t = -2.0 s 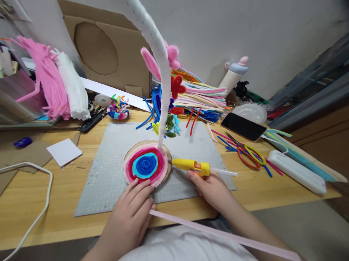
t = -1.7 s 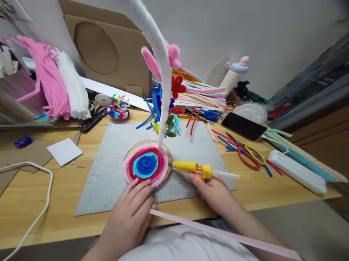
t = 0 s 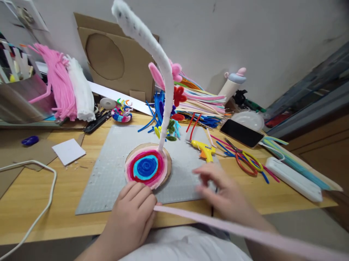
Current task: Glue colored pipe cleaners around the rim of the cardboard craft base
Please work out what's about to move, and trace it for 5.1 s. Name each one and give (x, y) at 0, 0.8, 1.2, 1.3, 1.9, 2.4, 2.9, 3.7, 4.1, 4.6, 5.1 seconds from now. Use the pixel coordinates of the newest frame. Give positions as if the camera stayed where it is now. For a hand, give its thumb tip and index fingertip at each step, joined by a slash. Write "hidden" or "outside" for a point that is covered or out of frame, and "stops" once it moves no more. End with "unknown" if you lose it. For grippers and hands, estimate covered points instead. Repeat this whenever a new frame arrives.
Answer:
light pink pipe cleaner: (229, 227) (195, 174) (197, 165) (193, 165) (193, 165) (194, 164) (194, 164) (179, 157) (172, 156) stops
left hand: (155, 202)/(155, 210) (157, 199)/(160, 194) (155, 192)/(156, 179) (155, 192)/(156, 179) (155, 191)/(158, 182) (150, 202)/(163, 189) stops
right hand: (199, 184)/(195, 172) (172, 185)/(173, 186) (167, 179)/(171, 182) (166, 181)/(170, 183) (165, 180)/(169, 181) (165, 178)/(167, 180) (164, 176)/(168, 178) (166, 169)/(173, 166) (169, 164)/(172, 161) (169, 164)/(168, 164) (167, 171)/(168, 164)

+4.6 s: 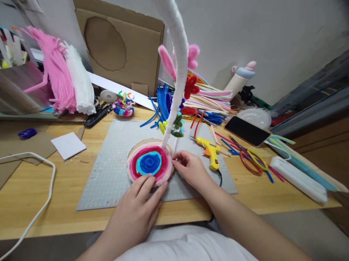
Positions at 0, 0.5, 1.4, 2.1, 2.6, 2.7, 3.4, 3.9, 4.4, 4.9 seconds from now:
left hand: (156, 199)/(167, 184) (156, 199)/(167, 186) (108, 183)/(111, 194) (162, 182)/(164, 182) (163, 183)/(165, 181) (161, 188)/(166, 181) (159, 201)/(168, 187) (157, 199)/(167, 186) (155, 198)/(167, 186) (154, 199)/(166, 186)
right hand: (173, 161)/(171, 160) (171, 167)/(172, 161) stops

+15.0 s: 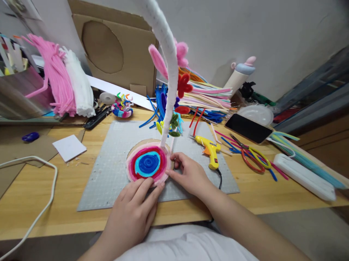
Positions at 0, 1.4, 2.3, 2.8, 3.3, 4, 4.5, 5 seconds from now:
light pink pipe cleaner: (172, 151) (173, 151) (183, 157) (184, 154) (182, 153) (180, 152) (181, 148) (187, 169)
left hand: (152, 199)/(164, 185) (153, 198)/(163, 185) (165, 183)/(164, 184) (154, 190)/(154, 191) (118, 175)/(115, 189) (161, 190)/(168, 183) (157, 189)/(164, 186) (139, 185)/(120, 162)
right hand: (167, 171)/(170, 161) (167, 171)/(170, 161) (167, 171)/(170, 161) (167, 171)/(170, 162) (167, 172)/(170, 161) (167, 172)/(169, 162) (175, 162)/(166, 159) (178, 156)/(172, 144)

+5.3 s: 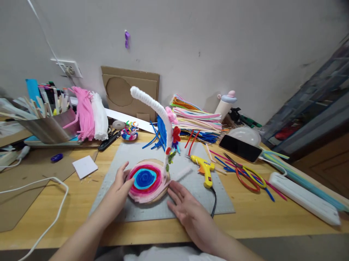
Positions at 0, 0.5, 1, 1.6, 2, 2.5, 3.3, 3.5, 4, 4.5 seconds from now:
yellow hot glue gun: (204, 167) (204, 167) (203, 167) (229, 165) (207, 185) (193, 189) (184, 189) (187, 188) (194, 185) (197, 180)
light pink pipe cleaner: (176, 180) (176, 180) (185, 188) (184, 200) (172, 212) (165, 205) stops
round craft base with colorful spiral and white flower stem: (146, 180) (155, 172) stops
left hand: (132, 176)/(130, 162) (141, 163)/(140, 164) (170, 191)/(175, 188) (169, 193)/(171, 195) (165, 200)/(170, 198) (160, 202)/(168, 195) stops
right hand: (178, 205)/(171, 182) (214, 188)/(209, 185) (203, 174)/(211, 176) (224, 170)/(219, 174) (200, 191)/(200, 197) (186, 195)/(181, 192) (178, 194)/(173, 193) (181, 194)/(176, 193) (189, 190)/(185, 189) (191, 184)/(188, 184)

